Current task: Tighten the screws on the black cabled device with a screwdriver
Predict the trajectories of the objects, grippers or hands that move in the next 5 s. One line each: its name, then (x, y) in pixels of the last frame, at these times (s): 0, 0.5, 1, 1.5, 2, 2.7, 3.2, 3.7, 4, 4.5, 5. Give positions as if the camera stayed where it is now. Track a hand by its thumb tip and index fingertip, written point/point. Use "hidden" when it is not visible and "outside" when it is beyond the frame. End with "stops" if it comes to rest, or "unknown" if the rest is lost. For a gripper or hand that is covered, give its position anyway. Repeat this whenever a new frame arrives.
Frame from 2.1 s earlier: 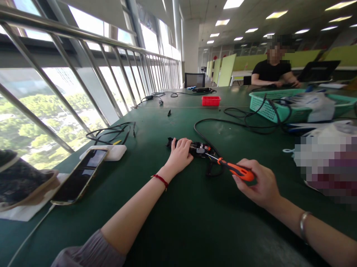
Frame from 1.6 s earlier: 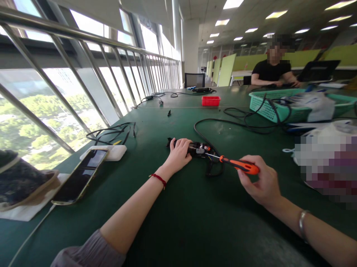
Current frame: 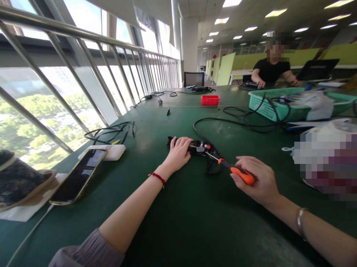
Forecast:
orange and black screwdriver: (231, 168) (232, 167) (232, 168) (232, 167) (233, 164) (233, 166) (232, 166) (232, 163) stops
right hand: (231, 173)/(240, 178) (232, 172)/(244, 180) (232, 172)/(243, 180) (235, 171)/(242, 179) (235, 169)/(242, 177) (234, 170)/(243, 180) (235, 170)/(242, 180) (236, 170)/(238, 168) (234, 170)/(239, 171) (236, 168)/(239, 162) (235, 168)/(239, 167)

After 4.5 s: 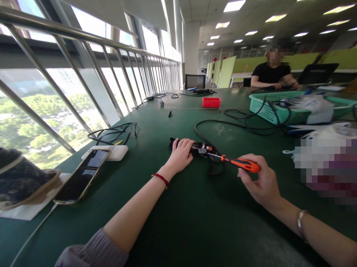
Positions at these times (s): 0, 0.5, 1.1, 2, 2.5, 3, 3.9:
right hand: (239, 169)/(241, 164) (238, 170)/(241, 168) (237, 172)/(240, 170) (239, 167)/(247, 179) (237, 170)/(245, 178) (236, 172)/(246, 179) (242, 163)/(243, 166)

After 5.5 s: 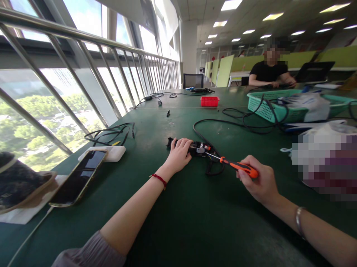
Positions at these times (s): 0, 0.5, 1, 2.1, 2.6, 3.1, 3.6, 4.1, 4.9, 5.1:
right hand: (239, 169)/(242, 175) (239, 169)/(239, 166) (239, 168)/(239, 162) (237, 171)/(239, 169) (238, 170)/(239, 166) (237, 171)/(239, 168) (236, 171)/(241, 175) (235, 172)/(242, 178) (237, 169)/(240, 169) (235, 172)/(239, 174)

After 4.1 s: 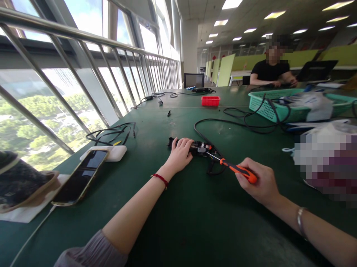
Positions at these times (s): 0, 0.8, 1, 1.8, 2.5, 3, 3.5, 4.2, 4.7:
right hand: (236, 172)/(243, 178) (239, 168)/(241, 169) (236, 171)/(240, 174) (237, 168)/(245, 176) (236, 171)/(241, 171) (237, 169)/(242, 170) (235, 172)/(239, 171) (232, 175)/(241, 178) (237, 169)/(241, 167)

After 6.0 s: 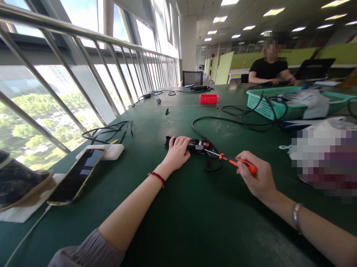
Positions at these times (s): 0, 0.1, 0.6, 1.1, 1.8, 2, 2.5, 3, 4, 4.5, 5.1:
right hand: (237, 162)/(240, 170) (237, 164)/(239, 164) (231, 169)/(241, 175) (234, 167)/(240, 171) (233, 167)/(241, 175) (234, 166)/(238, 165) (231, 168)/(240, 174) (231, 167)/(236, 167) (236, 160)/(238, 151) (235, 162)/(240, 173) (232, 167)/(230, 159)

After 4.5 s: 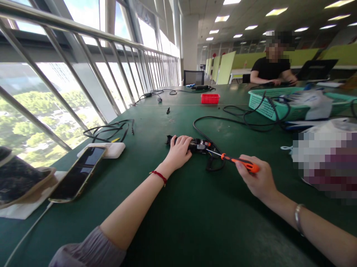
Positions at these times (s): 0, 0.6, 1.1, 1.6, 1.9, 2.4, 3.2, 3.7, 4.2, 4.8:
orange and black screwdriver: (235, 160) (235, 161) (237, 159) (235, 161) (237, 157) (236, 156) (231, 151) stops
right hand: (238, 162)/(242, 173) (234, 167)/(233, 159) (241, 161)/(245, 173) (240, 165)/(246, 175) (243, 164)/(243, 165) (240, 163)/(240, 162) (237, 158)/(241, 159) (239, 155)/(243, 157) (242, 152)/(245, 156) (240, 152)/(243, 155)

